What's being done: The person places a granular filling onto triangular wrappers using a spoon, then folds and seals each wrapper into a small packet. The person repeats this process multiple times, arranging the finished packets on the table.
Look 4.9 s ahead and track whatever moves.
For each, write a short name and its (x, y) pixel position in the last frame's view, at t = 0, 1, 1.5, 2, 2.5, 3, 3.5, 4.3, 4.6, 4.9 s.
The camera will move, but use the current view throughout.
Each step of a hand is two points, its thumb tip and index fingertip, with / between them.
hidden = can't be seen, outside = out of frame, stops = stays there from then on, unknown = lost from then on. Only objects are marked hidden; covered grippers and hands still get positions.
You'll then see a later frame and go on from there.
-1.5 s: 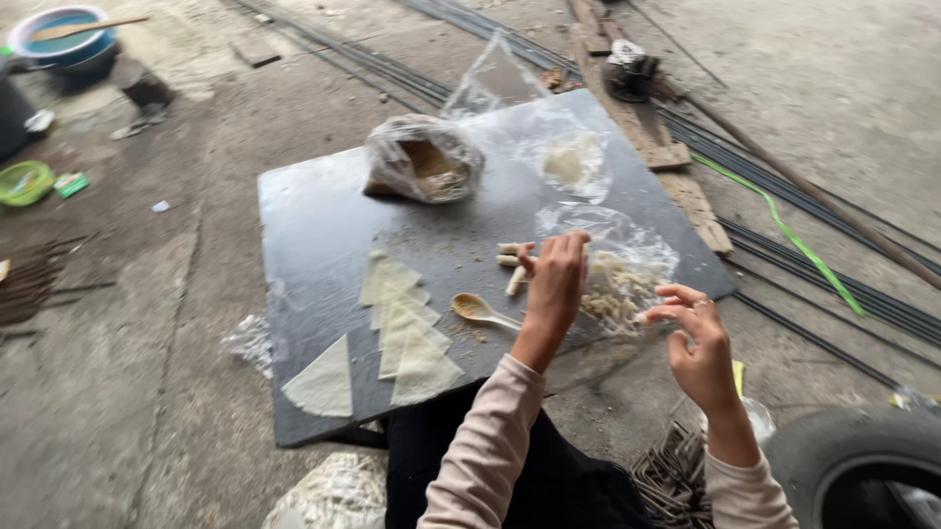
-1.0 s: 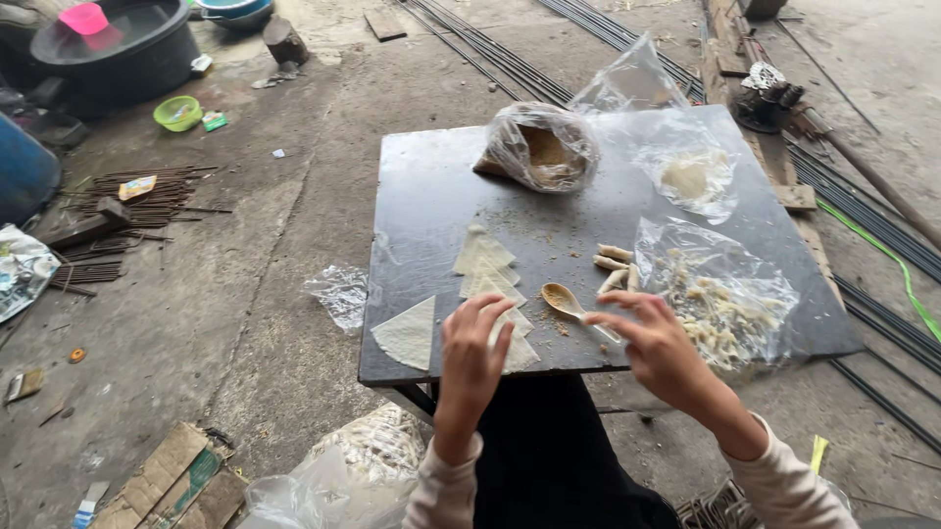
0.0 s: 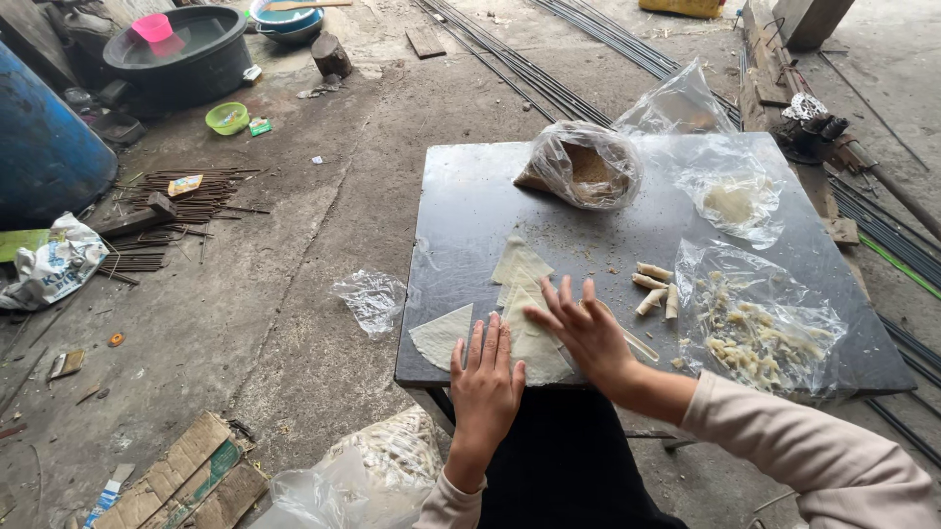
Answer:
plastic soup spoon: (637, 344) (637, 344) (637, 344) (637, 344) (637, 344) (637, 344) (637, 344) (637, 344) (609, 325) (609, 316)
left hand: (522, 362)/(504, 329) (518, 340)/(498, 305) (517, 336)/(498, 301) (516, 320)/(500, 289) (519, 319)/(503, 297) (522, 315)/(505, 291) (519, 315)/(503, 294) (513, 329)/(507, 313) (522, 409)/(519, 372) (517, 392)/(515, 373)
right hand: (581, 333)/(524, 308) (574, 301)/(517, 286) (561, 278)/(518, 247) (553, 284)/(512, 260) (558, 280)/(513, 262) (555, 264)/(510, 236) (559, 264)/(507, 242) (590, 348)/(610, 322) (630, 346)/(635, 316) (638, 325)/(637, 319)

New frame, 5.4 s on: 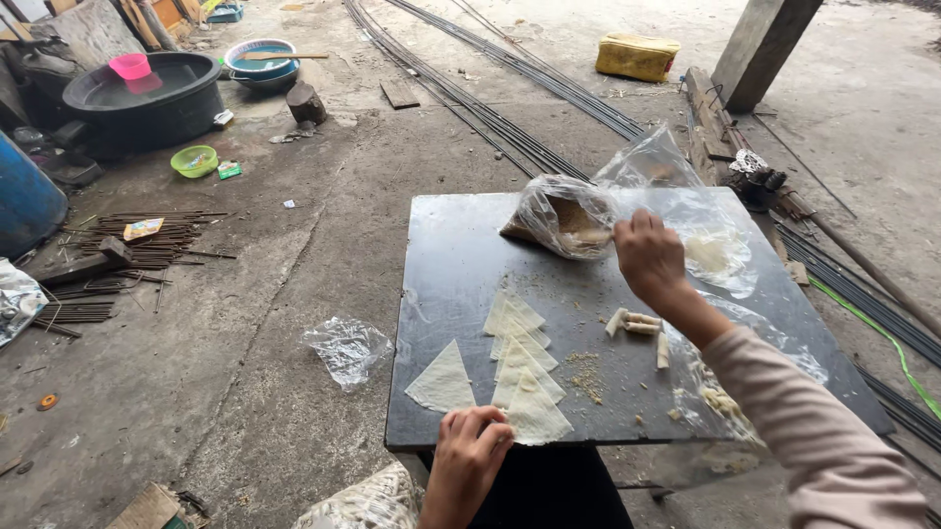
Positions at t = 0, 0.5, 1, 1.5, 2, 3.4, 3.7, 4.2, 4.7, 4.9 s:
plastic soup spoon: (594, 235) (564, 220) (584, 220) (580, 384) (565, 418) (576, 389) (605, 375) (618, 376) stops
left hand: (512, 441)/(507, 433) (508, 437)/(505, 430) (509, 436)/(505, 431) (515, 438)/(513, 432) (515, 440)/(511, 436) (527, 439)/(524, 427) (533, 444)/(534, 429) (536, 438)/(533, 422) (543, 441)/(539, 423) (542, 442)/(542, 427)
right hand: (619, 236)/(627, 237) (583, 221)/(583, 213) (606, 233)/(615, 234) (600, 394)/(600, 388) (584, 417)/(586, 403) (598, 403)/(605, 388) (622, 392)/(633, 374) (567, 429)/(567, 413) (575, 430)/(584, 409) (572, 430)/(583, 416)

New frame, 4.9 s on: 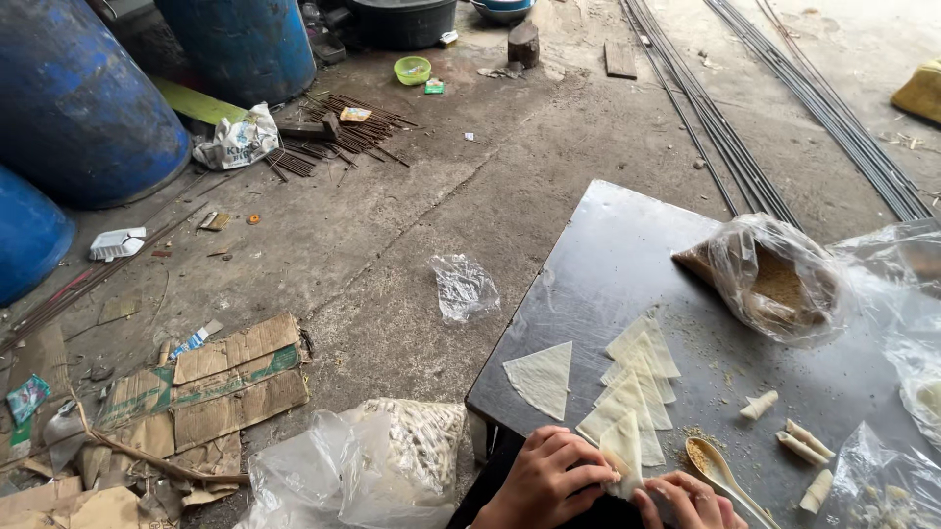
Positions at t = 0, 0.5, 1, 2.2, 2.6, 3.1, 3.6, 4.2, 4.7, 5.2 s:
triangular pastry wrapper: (622, 454) (628, 450) (627, 454) (635, 475) (628, 467) (628, 465) (628, 460) (629, 471) (635, 470) (648, 470)
left hand: (603, 489)/(611, 476) (603, 492)/(610, 479) (605, 498)/(612, 483) (613, 488)/(619, 480) (614, 490)/(620, 473) (610, 484)/(615, 477) (622, 490)/(619, 477) (613, 499)/(614, 481) (610, 502)/(617, 486) (626, 492)/(629, 481)
right hand: (638, 489)/(657, 484) (643, 486)/(660, 471) (639, 486)/(650, 465) (637, 496)/(643, 472) (632, 501)/(648, 473) (625, 499)/(638, 474) (628, 491)/(637, 475) (628, 502)/(639, 483) (634, 511)/(646, 501) (644, 515)/(657, 499)

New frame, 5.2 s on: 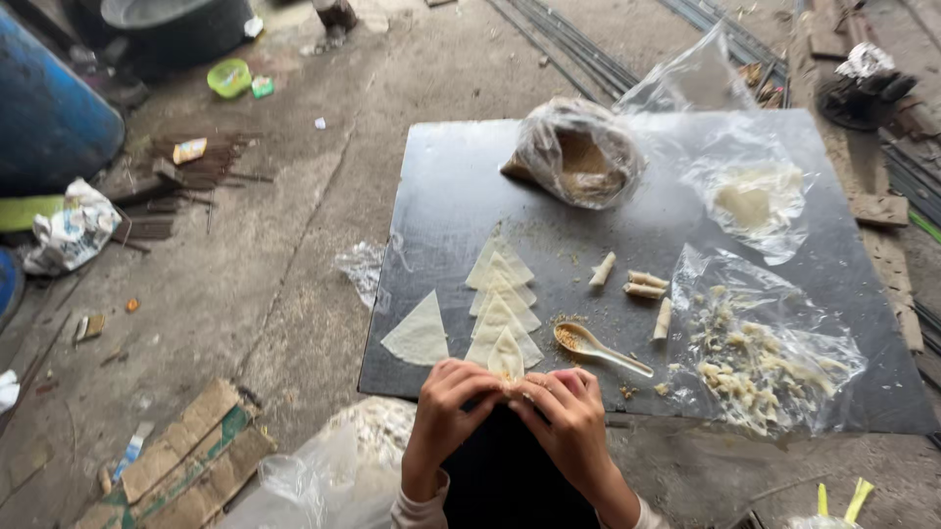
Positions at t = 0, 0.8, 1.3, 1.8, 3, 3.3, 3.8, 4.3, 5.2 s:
left hand: (500, 394)/(496, 384) (492, 399)/(486, 380) (493, 406)/(488, 390) (493, 407)/(489, 393) (499, 404)/(497, 390) (494, 398)/(493, 388) (502, 389)/(495, 379) (505, 367)/(498, 359) (490, 383)/(487, 367)
right hand: (514, 405)/(517, 388) (512, 398)/(514, 385) (507, 409)/(514, 380) (506, 412)/(509, 381) (520, 394)/(522, 368) (522, 398)/(520, 375) (530, 384)/(533, 377) (535, 380)/(538, 370) (504, 363)/(509, 358)

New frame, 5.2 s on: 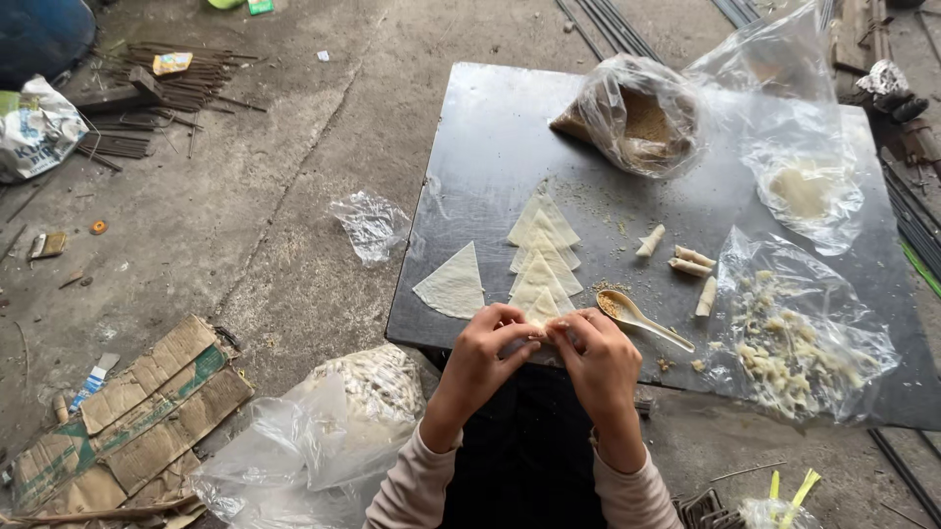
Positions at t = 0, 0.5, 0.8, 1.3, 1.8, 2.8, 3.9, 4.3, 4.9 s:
triangular pastry wrapper: (543, 319) (539, 330) (545, 327) (546, 327) (542, 340) (546, 327) (549, 306) stops
left hand: (536, 346)/(536, 329) (532, 350)/(529, 340) (536, 343)/(536, 332) (542, 337)/(536, 328) (535, 345)/(533, 337) (538, 339)/(536, 329) (537, 325)/(537, 310) (538, 323)/(536, 309) (536, 314)/(535, 301)
right hand: (550, 327)/(555, 323) (548, 356)/(550, 338) (544, 347)/(548, 343) (550, 349)/(552, 336) (548, 348)/(550, 345) (552, 344)/(555, 331) (557, 326)/(555, 308) (556, 322)/(553, 305) (550, 318)/(551, 304)

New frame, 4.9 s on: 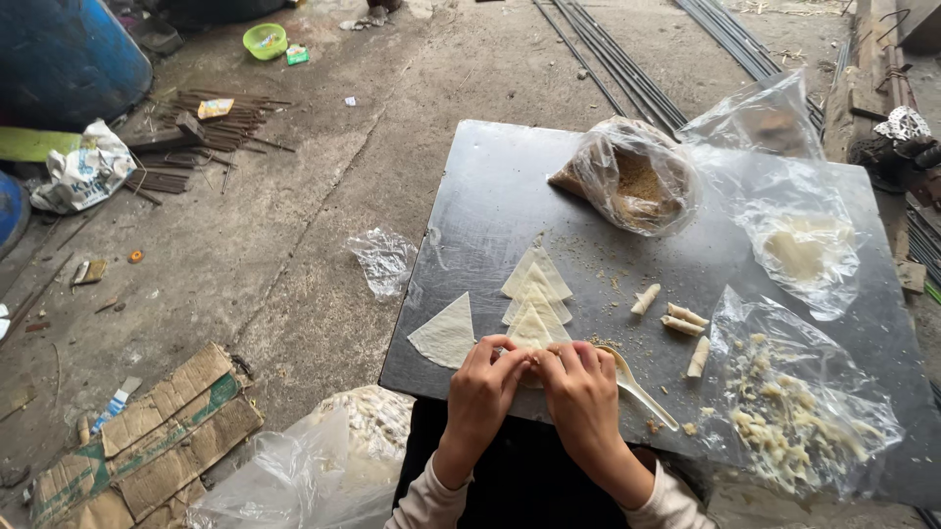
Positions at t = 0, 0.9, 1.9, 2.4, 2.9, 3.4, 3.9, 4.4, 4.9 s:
plastic soup spoon: (629, 382) (629, 382) (629, 382) (628, 376) (634, 368) (662, 202) (627, 170) (615, 295) (559, 390)
triangular pastry wrapper: (532, 357) (529, 350) (667, 331) stops
triangular pastry wrapper: (532, 332) (532, 332) (540, 357) (545, 374) (545, 372) (546, 382) (541, 375) (541, 369) (536, 377)
left hand: (525, 364)/(524, 351) (523, 370)/(521, 360) (528, 395)/(522, 386) (530, 410)/(528, 404) (529, 406)/(527, 399) (526, 407)/(528, 387) (520, 399)/(516, 391) (514, 399)/(514, 385) (519, 413)/(517, 410)
right hand: (538, 369)/(540, 354) (533, 362)/(542, 338) (660, 354)/(688, 326) (646, 397)/(664, 383) (657, 390)/(673, 376) (686, 208)/(691, 208) (649, 172)/(654, 170) (647, 325)/(656, 321) (588, 411)/(592, 392)

